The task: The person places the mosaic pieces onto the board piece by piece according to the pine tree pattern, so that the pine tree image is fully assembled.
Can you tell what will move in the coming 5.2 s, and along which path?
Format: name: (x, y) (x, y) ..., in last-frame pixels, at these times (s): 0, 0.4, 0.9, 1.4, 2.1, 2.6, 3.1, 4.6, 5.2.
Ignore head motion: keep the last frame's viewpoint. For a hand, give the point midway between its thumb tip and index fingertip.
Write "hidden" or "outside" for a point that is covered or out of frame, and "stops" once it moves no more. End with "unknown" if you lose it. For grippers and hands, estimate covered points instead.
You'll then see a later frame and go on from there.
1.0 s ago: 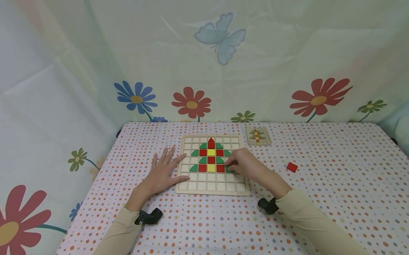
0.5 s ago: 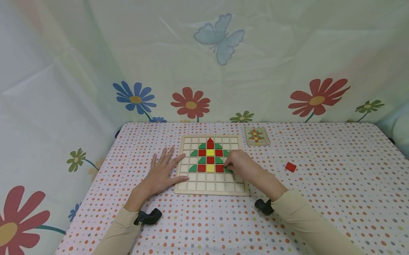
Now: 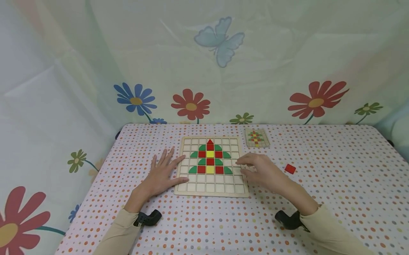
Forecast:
red square tile: (290, 169) (290, 169) (290, 167) (290, 167) (261, 164) (210, 175) stops
right hand: (248, 168) (286, 159) (298, 167) (299, 168) (269, 165) (218, 174) (218, 178) (234, 177) (277, 190)

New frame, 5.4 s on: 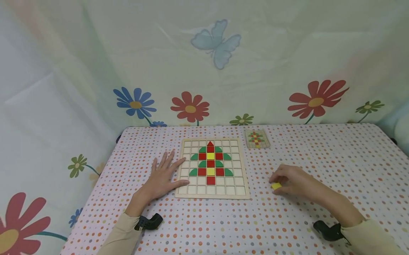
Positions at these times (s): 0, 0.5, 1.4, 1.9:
yellow square tile: (276, 186) (279, 186) (211, 188) (210, 190)
right hand: (280, 189) (284, 190) (220, 187) (218, 190)

